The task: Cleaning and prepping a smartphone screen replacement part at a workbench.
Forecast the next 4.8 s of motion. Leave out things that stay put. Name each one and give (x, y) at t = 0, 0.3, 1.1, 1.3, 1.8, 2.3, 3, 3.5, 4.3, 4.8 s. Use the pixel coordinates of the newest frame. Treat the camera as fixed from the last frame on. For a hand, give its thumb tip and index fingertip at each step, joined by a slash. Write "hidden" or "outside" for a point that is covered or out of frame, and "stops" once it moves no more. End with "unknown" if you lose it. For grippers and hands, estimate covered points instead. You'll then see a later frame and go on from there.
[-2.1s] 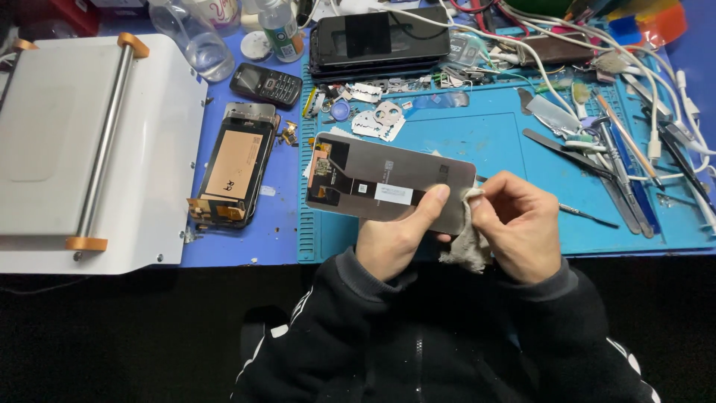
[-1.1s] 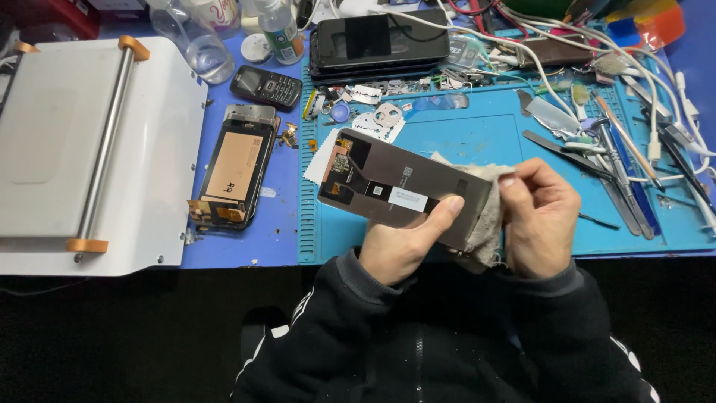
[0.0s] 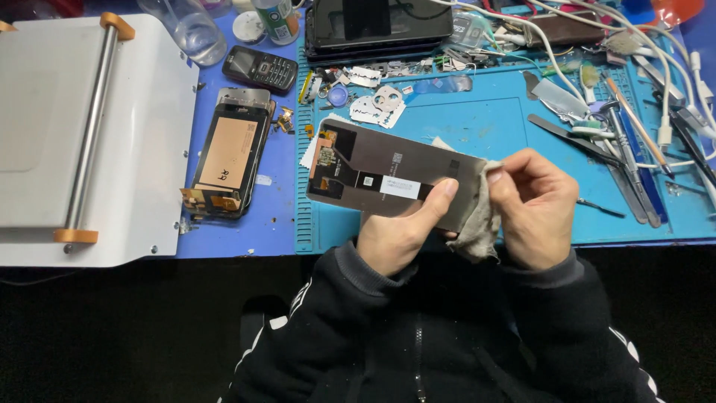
gray smartphone display panel: (395, 176) (391, 176) (404, 180) (392, 174) (397, 182) (385, 144) (385, 140) (391, 144) (387, 145) (429, 157)
dirty gray cleaning rag: (478, 218) (471, 227) (493, 201) (490, 199) (484, 218) (457, 220) (456, 222) (456, 230) (454, 227) (474, 232)
left hand: (449, 192)/(453, 181) (450, 191)/(454, 182) (455, 196)/(457, 187) (440, 181)/(444, 172) (449, 196)/(453, 181) (427, 176)/(421, 155) (416, 168)/(389, 144) (428, 172)/(398, 146) (432, 177)/(403, 151) (446, 189)/(417, 152)
right hand: (491, 170)/(491, 177) (482, 180)/(485, 186) (521, 159)/(519, 161) (531, 160)/(523, 160) (492, 177)/(490, 179) (468, 199)/(471, 204) (465, 203)/(462, 198) (464, 210)/(459, 205) (461, 201)/(460, 203) (473, 186)/(471, 187)

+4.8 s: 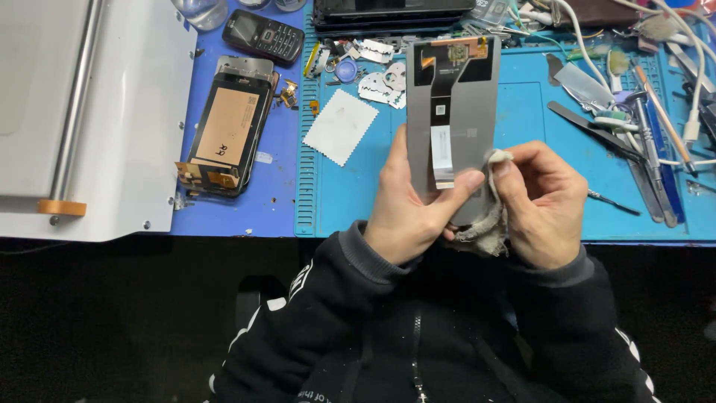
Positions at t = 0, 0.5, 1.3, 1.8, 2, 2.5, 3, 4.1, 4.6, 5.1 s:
gray smartphone display panel: (452, 131) (411, 116) (434, 121) (403, 112) (425, 119) (416, 117) (416, 117) (411, 116) (460, 134) (441, 134)
dirty gray cleaning rag: (490, 215) (470, 209) (481, 216) (468, 206) (478, 213) (477, 210) (482, 189) (472, 200) (494, 204) (479, 212)
left hand: (469, 167)/(439, 124) (457, 157)/(426, 127) (461, 155)/(426, 113) (452, 148)/(422, 115) (459, 153)/(428, 116) (456, 150)/(427, 115) (447, 142)/(426, 114) (438, 142)/(413, 112) (474, 168)/(451, 127) (467, 168)/(447, 128)
right hand: (494, 166)/(491, 167) (477, 179)/(476, 182) (486, 169)/(480, 171) (478, 179)/(473, 181) (484, 170)/(477, 173) (482, 173)/(473, 177) (513, 148)/(503, 151) (480, 172)/(475, 172) (501, 149)/(498, 151) (490, 162)/(487, 161)

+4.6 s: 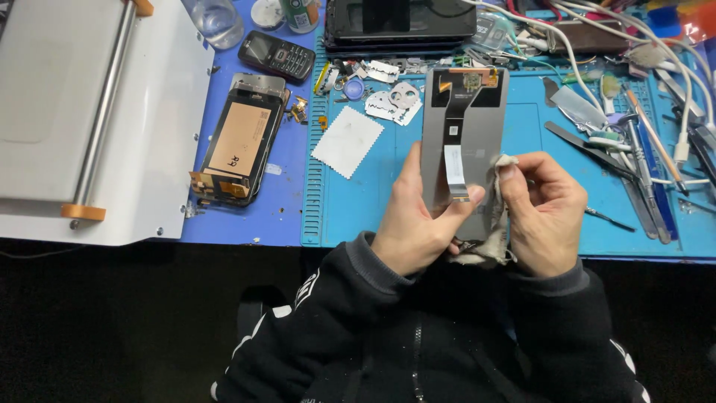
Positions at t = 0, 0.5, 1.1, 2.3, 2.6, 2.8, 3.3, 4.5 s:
gray smartphone display panel: (462, 156) (445, 156) (473, 175) (431, 145) (478, 176) (432, 146) (448, 159) (435, 156)
dirty gray cleaning rag: (494, 223) (481, 230) (499, 221) (476, 219) (507, 218) (478, 223) (486, 226) (480, 230)
left hand: (475, 187)/(454, 150) (469, 187)/(450, 150) (481, 204)/(471, 153) (467, 179)/(450, 146) (491, 209)/(478, 151) (466, 185)/(448, 145) (471, 191)/(456, 147) (472, 194)/(456, 151)
right hand: (501, 172)/(498, 174) (491, 183)/(488, 183) (510, 175)/(505, 176) (482, 187)/(479, 186) (522, 168)/(517, 169) (488, 185)/(487, 186) (498, 179)/(495, 181) (488, 191)/(487, 191)

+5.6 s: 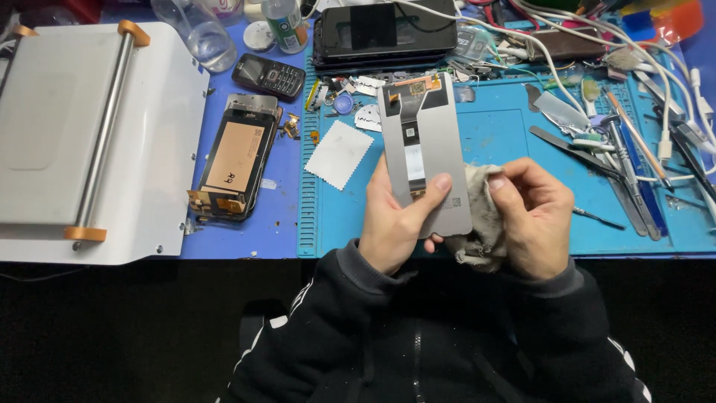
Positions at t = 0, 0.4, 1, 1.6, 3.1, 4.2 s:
gray smartphone display panel: (425, 157) (439, 159) (418, 193) (415, 204) (424, 220) (420, 217)
dirty gray cleaning rag: (482, 217) (481, 231) (468, 212) (472, 218) (479, 211) (471, 215)
left hand: (444, 176)/(429, 153) (463, 192)/(441, 154) (401, 166)/(413, 144) (423, 173)/(416, 151) (437, 193)/(434, 154) (441, 194)/(435, 156)
right hand: (490, 183)/(486, 184) (482, 189)/(482, 188) (469, 216)/(468, 213) (470, 209)/(469, 207) (480, 174)/(479, 178) (478, 172)/(480, 173)

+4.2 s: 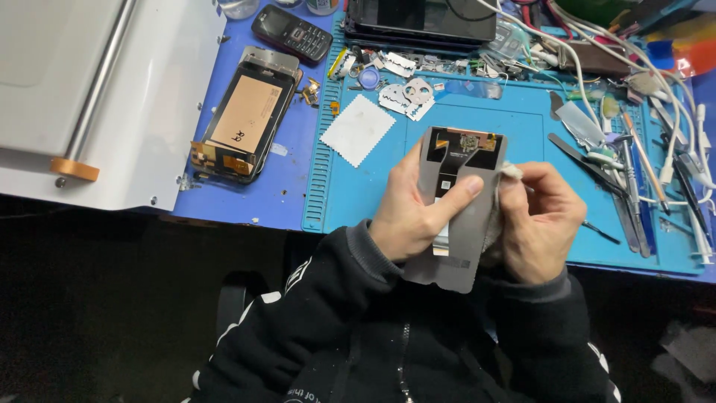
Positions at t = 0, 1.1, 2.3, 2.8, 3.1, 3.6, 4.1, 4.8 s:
gray smartphone display panel: (453, 209) (456, 220) (453, 220) (459, 223) (459, 226) (454, 222) (450, 217) (456, 223)
dirty gray cleaning rag: (498, 216) (500, 211) (500, 214) (510, 203) (511, 202) (503, 213) (496, 221) (508, 198)
right hand: (514, 173)/(513, 175) (515, 165)/(512, 169) (515, 172)/(513, 176) (524, 165)/(519, 170) (527, 163)/(523, 169) (514, 174)/(510, 177) (505, 177)/(502, 176) (524, 159)/(521, 163)

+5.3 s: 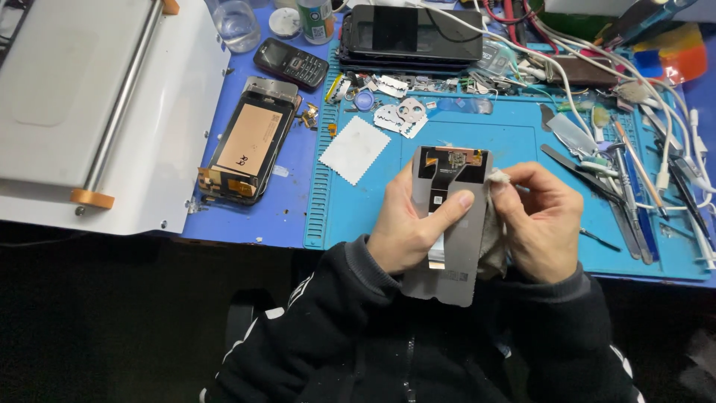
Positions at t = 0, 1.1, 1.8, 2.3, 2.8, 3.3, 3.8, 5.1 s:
gray smartphone display panel: (446, 225) (453, 229) (458, 230) (467, 260) (467, 259) (467, 256) (466, 260) (484, 265)
dirty gray cleaning rag: (493, 228) (500, 229) (517, 200) (519, 206) (520, 208) (522, 200) (513, 197) (513, 182)
left hand: (470, 200)/(470, 163) (478, 209)/(477, 169) (485, 219)/(484, 180) (495, 261)/(511, 214) (494, 256)/(510, 210) (495, 254)/(512, 206) (495, 257)/(511, 209) (515, 266)/(522, 234)
right hand: (499, 179)/(497, 179) (512, 179)/(512, 177) (540, 177)/(539, 173) (553, 236)/(545, 227) (546, 235)/(540, 227) (548, 221)/(543, 209) (541, 219)/(533, 208) (543, 185)/(535, 176)

